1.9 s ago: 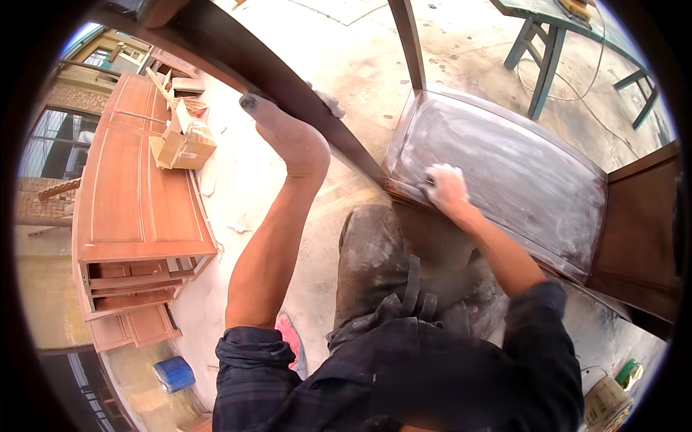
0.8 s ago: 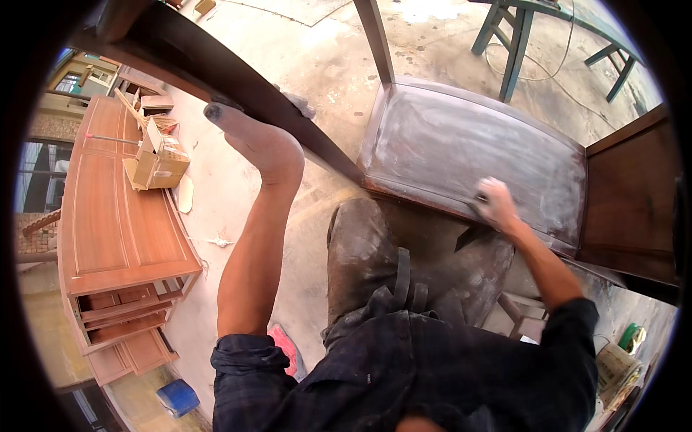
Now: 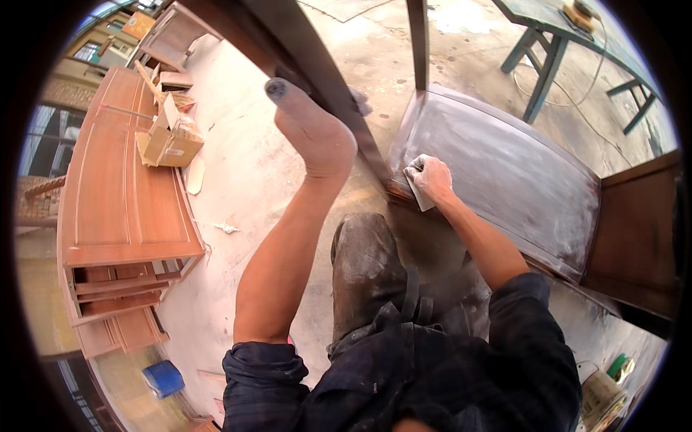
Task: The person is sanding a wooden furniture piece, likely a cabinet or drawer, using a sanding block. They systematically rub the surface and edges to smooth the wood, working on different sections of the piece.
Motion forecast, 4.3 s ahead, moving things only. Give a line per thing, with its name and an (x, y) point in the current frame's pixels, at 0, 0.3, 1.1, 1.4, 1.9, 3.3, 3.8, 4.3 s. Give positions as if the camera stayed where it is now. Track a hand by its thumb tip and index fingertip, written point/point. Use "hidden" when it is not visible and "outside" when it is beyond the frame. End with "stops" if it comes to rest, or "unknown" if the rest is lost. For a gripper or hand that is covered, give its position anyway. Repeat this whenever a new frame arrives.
folded piece of sandpaper: (418, 188) (410, 185) (415, 168) (424, 142) (428, 118) (397, 165) stops
left hand: (265, 84)/(337, 83) (254, 89)/(333, 83) (263, 92)/(324, 89) (269, 92)/(332, 91) (278, 96)/(340, 96) (272, 87)/(339, 82) (268, 84)/(334, 80) (288, 71)/(345, 81)
right hand: (409, 172)/(414, 170) (402, 166)/(405, 166) (411, 152)/(413, 152) (421, 125)/(425, 125) (425, 105)/(430, 103) (393, 170)/(395, 168) (391, 168)/(392, 169) (389, 162)/(393, 160)

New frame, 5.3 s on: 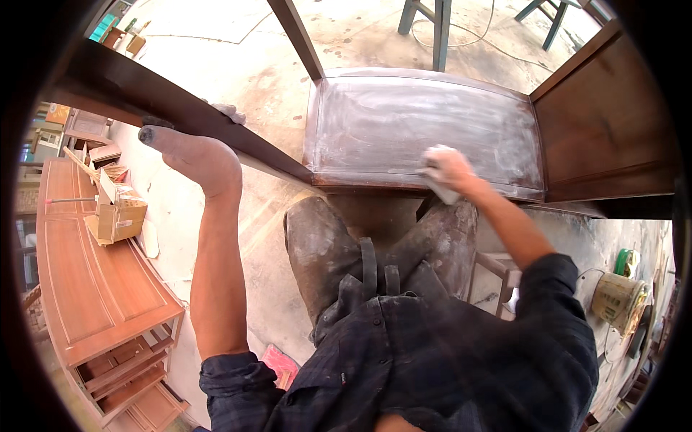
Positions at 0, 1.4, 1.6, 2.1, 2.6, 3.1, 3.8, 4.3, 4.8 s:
folded piece of sandpaper: (441, 186) (470, 277) (455, 232) (462, 138) (474, 173) (487, 176) (528, 179) (519, 177) (527, 152)
left hand: (139, 137)/(199, 108) (481, 262)/(477, 247) (463, 223)/(462, 211) (471, 147)/(463, 145) (478, 177)/(476, 171) (489, 180)/(486, 173) (531, 182)/(527, 176) (520, 183)/(519, 177) (527, 158)/(524, 155)
right hand: (422, 172)/(431, 168) (493, 256)/(488, 251) (535, 254)/(541, 237) (553, 272)/(560, 263) stops

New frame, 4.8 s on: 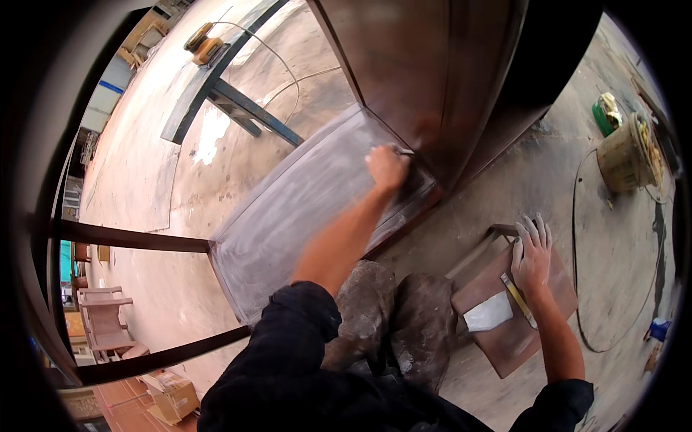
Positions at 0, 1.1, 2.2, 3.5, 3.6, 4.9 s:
folded piece of sandpaper: (401, 153) (391, 138) (395, 177) (376, 141) (375, 140) (363, 120)
left hand: (406, 159)/(402, 158) (389, 142)/(386, 142) (385, 199)/(398, 176) (376, 151)/(375, 133) (373, 150)/(373, 131) (371, 131)/(371, 113)

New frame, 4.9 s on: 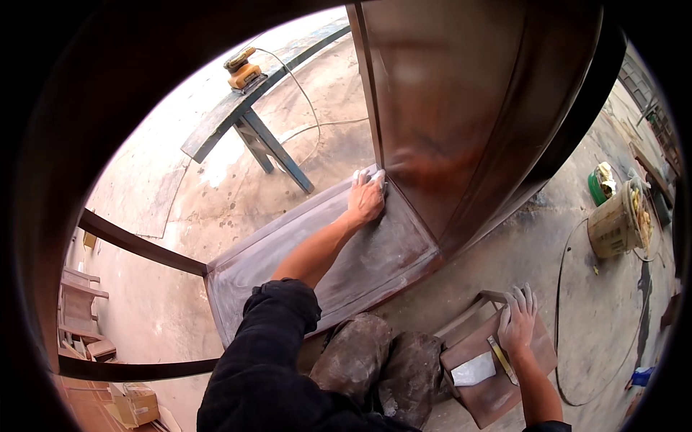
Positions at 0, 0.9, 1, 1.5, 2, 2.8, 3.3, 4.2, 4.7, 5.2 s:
folded piece of sandpaper: (377, 180) (367, 172) (373, 177) (344, 184) (360, 172) (358, 190) (369, 181) (403, 225) (421, 247) (400, 263)
left hand: (383, 193)/(386, 175) (376, 183)/(374, 165) (378, 188)/(378, 171) (356, 195)/(355, 178) (369, 185)/(371, 170) (365, 200)/(369, 185) (369, 196)/(374, 180) (402, 249)/(414, 232) (413, 266)/(425, 248) (404, 276)/(418, 258)

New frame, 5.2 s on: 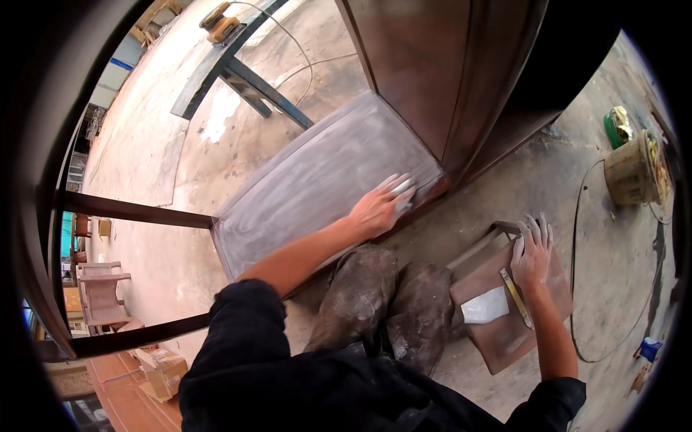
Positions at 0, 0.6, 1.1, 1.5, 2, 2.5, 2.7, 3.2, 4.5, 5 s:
folded piece of sandpaper: (403, 189) (388, 197) (387, 192) (407, 171) (416, 161) (330, 143) (343, 131) (334, 128) (346, 126) (373, 108)
small brown wooden stool: (506, 300) (506, 300) (506, 300) (507, 293) (524, 290) (526, 294) (524, 290) stops
left hand: (408, 204)/(422, 184) (377, 215)/(401, 198) (392, 207)/(403, 185) (405, 194)/(415, 174) (409, 193)/(413, 176) (346, 160)/(347, 138) (347, 151)/(350, 131) (338, 146)/(342, 128) (361, 135)/(359, 122) (376, 129)/(375, 125)
right hand: (523, 240)/(524, 223) (524, 239)/(525, 223) (525, 238)/(526, 222) (544, 219)/(545, 222) (570, 220)/(567, 228) stops

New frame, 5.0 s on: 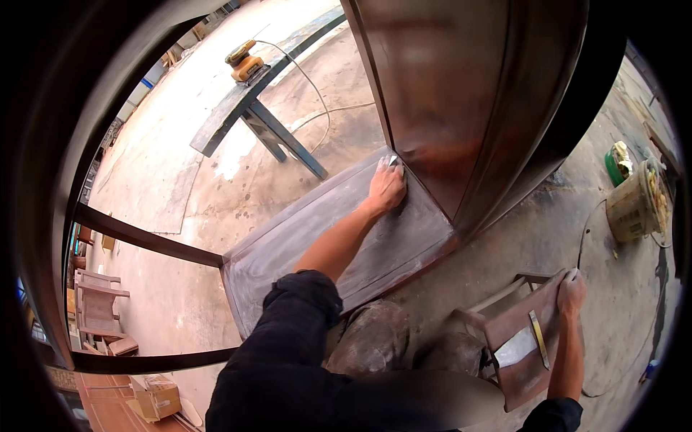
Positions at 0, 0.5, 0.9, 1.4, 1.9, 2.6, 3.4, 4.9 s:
folded piece of sandpaper: (393, 162) (375, 183) (369, 190) (365, 194) (402, 176) (386, 190) (405, 193) (393, 218)
left hand: (394, 183)/(393, 179) (382, 198)/(383, 181) (380, 204)/(379, 191) (382, 210)/(383, 195) (405, 197)/(405, 186) (392, 208)/(393, 192) (404, 212)/(406, 199) (398, 239)/(404, 219)

